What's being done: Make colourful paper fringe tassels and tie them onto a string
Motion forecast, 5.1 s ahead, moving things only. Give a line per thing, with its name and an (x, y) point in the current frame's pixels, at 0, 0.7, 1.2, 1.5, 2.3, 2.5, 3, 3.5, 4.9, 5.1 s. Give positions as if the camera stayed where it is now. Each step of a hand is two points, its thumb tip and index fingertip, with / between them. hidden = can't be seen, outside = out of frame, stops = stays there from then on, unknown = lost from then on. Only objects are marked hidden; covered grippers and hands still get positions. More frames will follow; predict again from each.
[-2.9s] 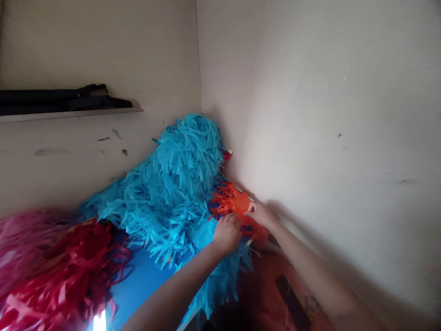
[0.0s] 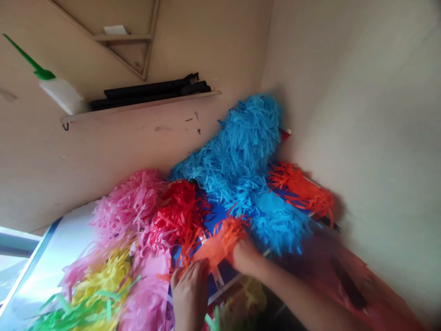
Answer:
orange paper fringe tassel: (215, 247) (213, 258) (211, 261) (211, 260) (210, 257) (210, 255) (209, 253) (210, 253) stops
left hand: (201, 270)/(207, 263) (198, 278)/(203, 270) (194, 267)/(196, 270) (194, 265)/(196, 269) (206, 274)/(208, 274) (201, 270)/(206, 268) (200, 270)/(205, 269) (205, 266)/(210, 266) (201, 260)/(200, 259) (205, 265)/(211, 265)
right hand: (223, 248)/(218, 241) (226, 253)/(227, 256) (222, 249)/(226, 253) (222, 247)/(225, 251) (221, 258)/(224, 259) (219, 252)/(222, 256) (217, 255)/(216, 256) (215, 259)/(213, 258) (222, 244)/(225, 240) (222, 251)/(221, 252)

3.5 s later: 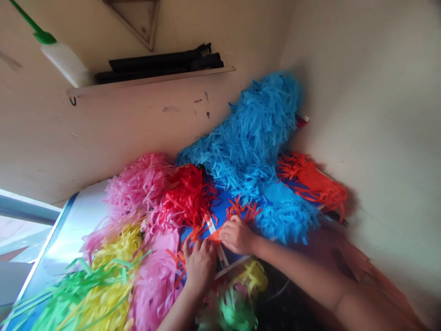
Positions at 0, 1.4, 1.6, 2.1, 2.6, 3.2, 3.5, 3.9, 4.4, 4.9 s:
left hand: (211, 248)/(215, 247) (207, 242)/(205, 241) (210, 247)/(216, 247) (216, 242)/(214, 244) (215, 241)/(214, 245) (204, 250)/(213, 246) (206, 245)/(208, 245) (205, 240)/(205, 247) (214, 243)/(217, 244) (211, 247)/(218, 243)
right hand: (220, 241)/(219, 241) (227, 229)/(230, 226) (227, 235)/(226, 236) (223, 235)/(226, 235) (218, 236)/(221, 238) (227, 233)/(227, 236) (229, 231)/(233, 231) (230, 228)/(234, 229) (224, 234)/(227, 235) (225, 233)/(226, 236)

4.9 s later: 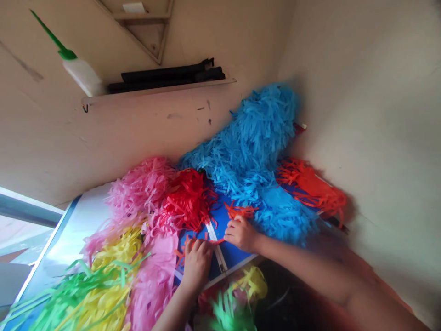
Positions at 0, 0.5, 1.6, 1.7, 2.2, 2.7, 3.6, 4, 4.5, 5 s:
orange paper fringe tassel: (217, 242) (220, 241) (216, 241) (215, 243) (232, 280) (222, 277) (223, 272) (236, 283) (229, 277) (221, 270)
left hand: (211, 249)/(217, 246) (209, 247)/(209, 249) (212, 246)/(217, 247) (211, 247)/(216, 246) (215, 260)/(217, 258) (213, 260)/(216, 260) (219, 256)/(218, 246) (221, 262)/(222, 256) (219, 264)/(218, 255) (213, 262)/(216, 260)
right hand: (225, 235)/(226, 239) (230, 236)/(234, 234) (218, 239)/(223, 242) (217, 241)/(220, 244) (219, 255)/(223, 257) (221, 256)/(216, 256) (227, 272)/(212, 244) (221, 256)/(218, 251) (216, 252)/(221, 252) (222, 255)/(225, 253)

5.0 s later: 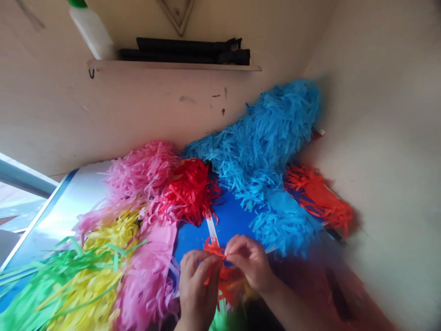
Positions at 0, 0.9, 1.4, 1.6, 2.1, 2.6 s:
orange paper fringe tassel: (225, 273) (212, 286) (216, 291) (221, 292) (227, 300) (235, 296)
left hand: (215, 262)/(219, 261) (206, 257)/(207, 263) (219, 252)/(219, 257) (226, 253)/(225, 257) (227, 263)/(229, 265) (233, 268)/(234, 274)
right hand: (227, 258)/(231, 257) (231, 188)/(233, 189) (225, 234)/(226, 234) (229, 254)/(226, 246) (237, 258)/(237, 258) (241, 267)/(239, 265)

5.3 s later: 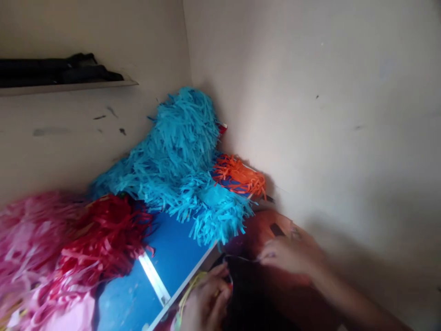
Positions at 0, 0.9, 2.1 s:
orange paper fringe tassel: (225, 293) outside outside
white string: hidden (185, 287) (168, 311)
left hand: (226, 292)/(228, 297) (145, 320)/(152, 322) (157, 313)/(160, 317)

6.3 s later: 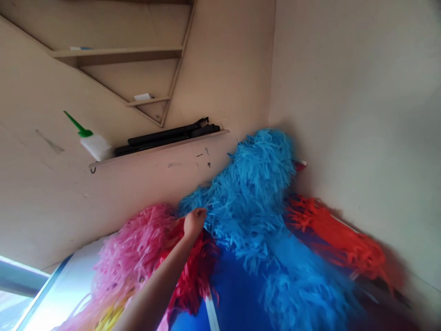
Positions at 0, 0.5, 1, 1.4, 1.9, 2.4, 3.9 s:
blue paper fringe tassel: (212, 211) (217, 220) (208, 256) outside outside outside outside
left hand: (208, 211)/(206, 212) (214, 210)/(211, 210) (196, 258)/(190, 253) outside outside outside outside

